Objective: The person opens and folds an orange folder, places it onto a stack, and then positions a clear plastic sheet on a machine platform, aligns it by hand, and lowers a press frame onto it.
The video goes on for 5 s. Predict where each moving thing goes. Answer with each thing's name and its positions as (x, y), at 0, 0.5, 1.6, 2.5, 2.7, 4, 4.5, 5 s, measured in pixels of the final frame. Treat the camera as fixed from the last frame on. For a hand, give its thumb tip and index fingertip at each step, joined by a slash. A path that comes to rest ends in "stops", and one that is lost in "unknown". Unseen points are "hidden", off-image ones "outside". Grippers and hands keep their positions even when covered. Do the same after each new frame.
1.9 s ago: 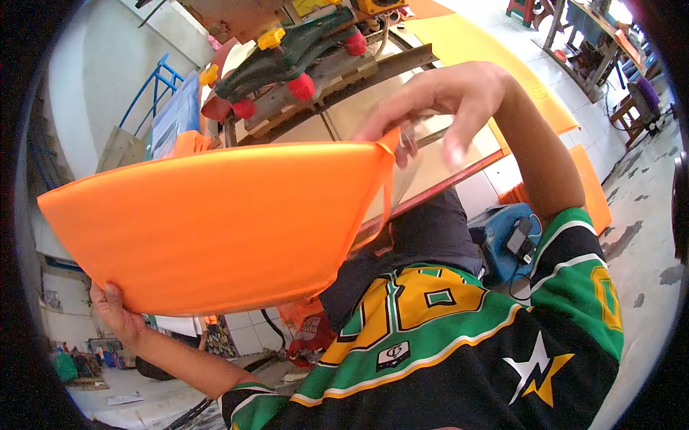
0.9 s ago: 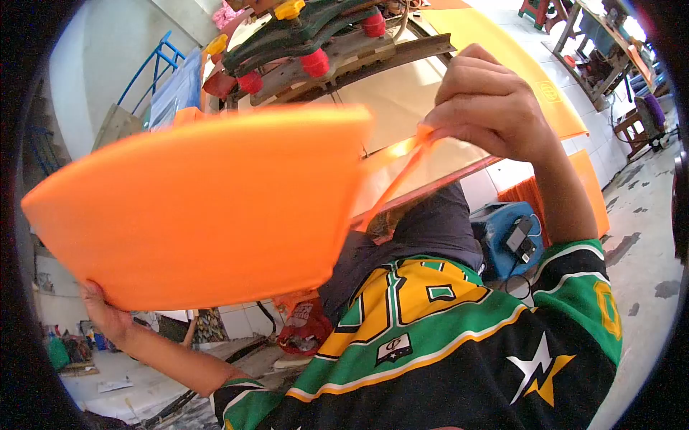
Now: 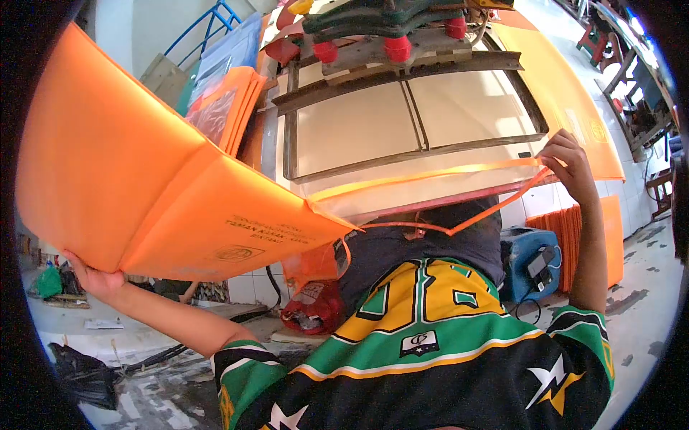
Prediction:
orange printed folder: (156, 193) (146, 206) (288, 202) (251, 154) (246, 150) (206, 189) (200, 183) (215, 187)
orange and clear plastic trim strip: (484, 177) (452, 175) (474, 203) (475, 147) (483, 141) (509, 132) (492, 138) (445, 148)
left hand: (68, 251)/(72, 233) (58, 251)/(62, 227) (216, 269)/(221, 246) (154, 236)/(158, 216) (146, 231)/(150, 211) (124, 251)/(128, 234) (122, 254)/(125, 234) (133, 255)/(137, 235)
right hand: (542, 161)/(545, 157) (513, 171)/(511, 148) (452, 167)/(458, 148) (491, 156)/(491, 138) (503, 149)/(505, 147) (573, 134)/(578, 143) (559, 171)/(556, 155) (421, 209)/(416, 128)

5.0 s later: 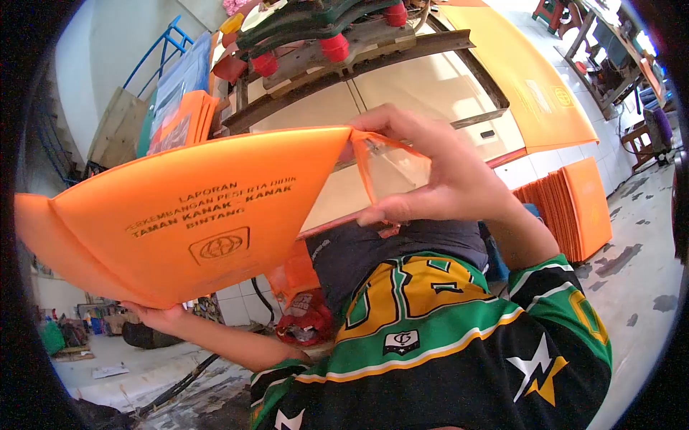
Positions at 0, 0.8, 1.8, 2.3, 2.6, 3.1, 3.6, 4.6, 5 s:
orange printed folder: (183, 220) (224, 220) (325, 232) (315, 223) (330, 216) (340, 226) (334, 231) (343, 206) (343, 206)
orange and clear plastic trim strip: (388, 150) (401, 174) (503, 143) (423, 136) (426, 166) (457, 142) (534, 66) (532, 89) (500, 182)
left hand: (118, 301)/(119, 281) (178, 297)/(180, 274) (261, 307)/(258, 299) (201, 302)/(201, 297) (331, 173)/(311, 144) (391, 158)/(374, 147) (386, 168)/(361, 158) (373, 133)/(357, 99) (362, 129)/(344, 98)
right hand: (370, 220)/(354, 134) (366, 159)/(366, 144) (475, 139)/(478, 131) (400, 150)/(398, 139) (406, 133)/(388, 129) (440, 137)/(435, 124) outside (538, 70)/(522, 61) (507, 197)/(507, 186)

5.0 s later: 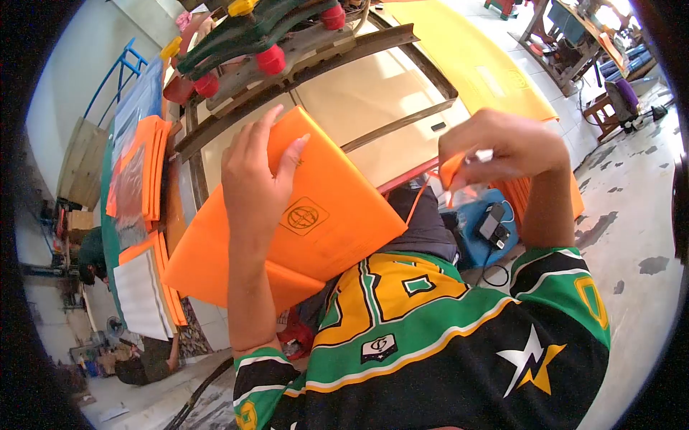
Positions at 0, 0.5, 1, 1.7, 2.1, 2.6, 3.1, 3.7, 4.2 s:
orange printed folder: (291, 220) (277, 219) (269, 225) (212, 276) (176, 388) (179, 360) (175, 353) (173, 334) (166, 287)
orange and clear plastic trim strip: (450, 174) (435, 222) hidden hidden hidden hidden hidden hidden hidden
left hand: (301, 140)/(280, 110) (227, 192)/(212, 189) (221, 208)/(206, 211) (130, 350)/(137, 338) (109, 388)/(107, 370) (128, 362)/(129, 344) (126, 349)/(124, 332) (88, 297)/(88, 288) (94, 229)/(93, 231)
right hand: (460, 188)/(458, 177) (422, 210)/(418, 205) (437, 178)/(438, 169) (408, 240)/(403, 225) (393, 254)/(383, 239) (285, 313)/(277, 306) (269, 326)/(262, 325) (260, 293)/(242, 277) (307, 241)/(294, 223)

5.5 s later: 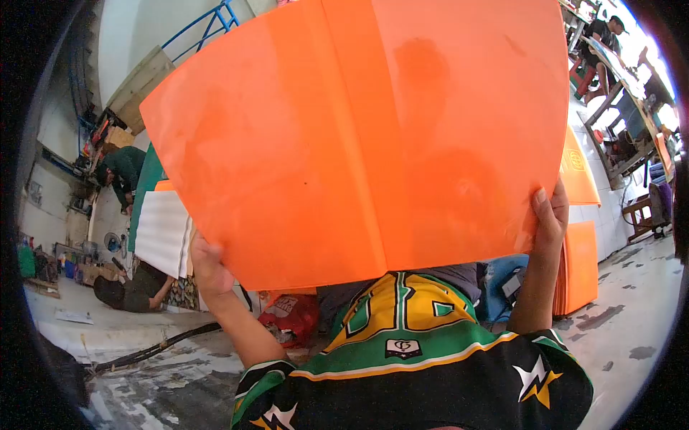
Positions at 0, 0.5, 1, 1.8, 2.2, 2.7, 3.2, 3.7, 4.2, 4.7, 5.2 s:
orange printed folder: (361, 145) (364, 129) (378, 132) (386, 130) (371, 132) (299, 169) (313, 149) (349, 170) (367, 212) (409, 224) (402, 225)
left hand: (208, 243)/(215, 207) (221, 221)/(218, 196) (236, 208)/(230, 182) (244, 203)/(231, 180) (239, 241)/(210, 209) (225, 320)/(181, 269) (268, 218)/(204, 193) (289, 225)/(285, 201) (327, 248)/(319, 231) (375, 246)/(367, 233) (371, 247)/(361, 237)
right hand: (540, 189)/(536, 159) (544, 179)/(538, 149) (543, 171)/(540, 142) (550, 166)/(552, 138) (539, 172)/(545, 145) (439, 198)/(444, 172) (388, 181)/(384, 142) (451, 178)/(416, 166) (421, 229)/(418, 204) (477, 207)/(472, 189) (471, 201)/(462, 193)

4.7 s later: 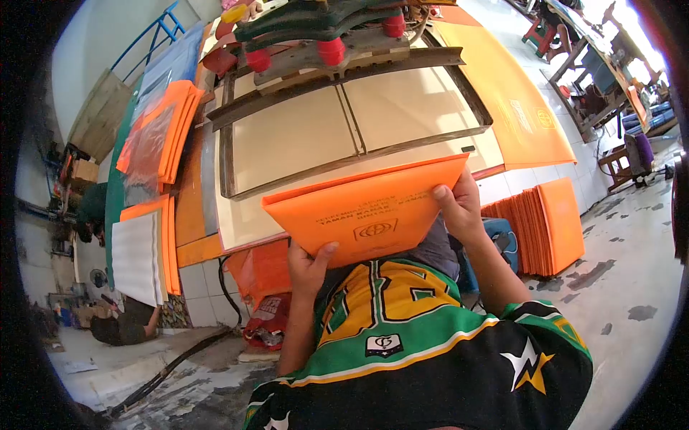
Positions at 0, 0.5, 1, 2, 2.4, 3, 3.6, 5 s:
orange printed folder: (368, 211) (362, 213) (372, 220) (357, 201) stops
left hand: (334, 242)/(325, 228) (331, 243)/(319, 234) (338, 261)/(329, 243) (190, 186)/(184, 194) (222, 226)/(222, 230) (361, 257)/(360, 258) (264, 194)/(243, 180) (293, 186)/(288, 174)
right hand: (437, 186)/(428, 166) (429, 180)/(419, 172) (438, 197)/(423, 180) (440, 152)/(441, 130) (411, 216)/(411, 202) (390, 267)/(372, 254) (461, 128)/(459, 118) (437, 131)/(440, 128)

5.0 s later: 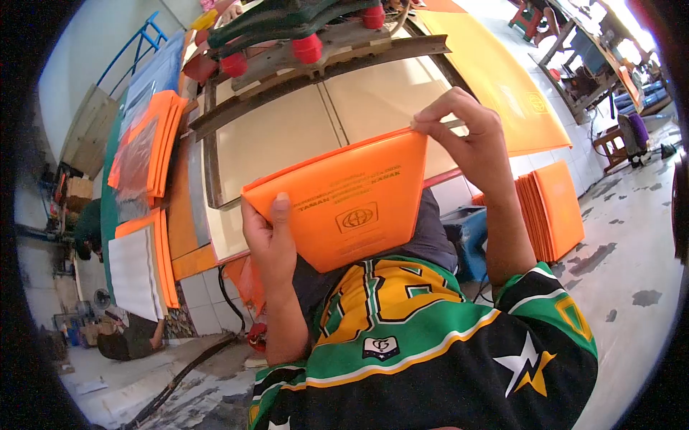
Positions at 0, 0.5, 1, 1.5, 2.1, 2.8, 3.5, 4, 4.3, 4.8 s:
orange printed folder: (344, 199) (346, 216) (349, 222) (355, 223) (356, 228) (354, 229) (364, 221) (363, 220) (365, 220) (353, 230)
left hand: (277, 194)/(272, 181) (291, 193)/(279, 177) (298, 197)/(278, 176) (310, 207)/(289, 191) (314, 215)/(290, 196) (319, 220)/(284, 187) (307, 237)/(278, 207) (301, 239)/(273, 209) (303, 240)/(273, 211) (277, 262)/(265, 236)
right hand: (423, 125)/(426, 121) (284, 162)/(281, 156) (262, 184)/(262, 174) (266, 167)/(270, 158) (273, 188)/(274, 182) (305, 163)/(306, 155) (459, 135)/(464, 129) (464, 143)/(467, 139) (456, 149)/(458, 147) (532, 99)/(534, 96)

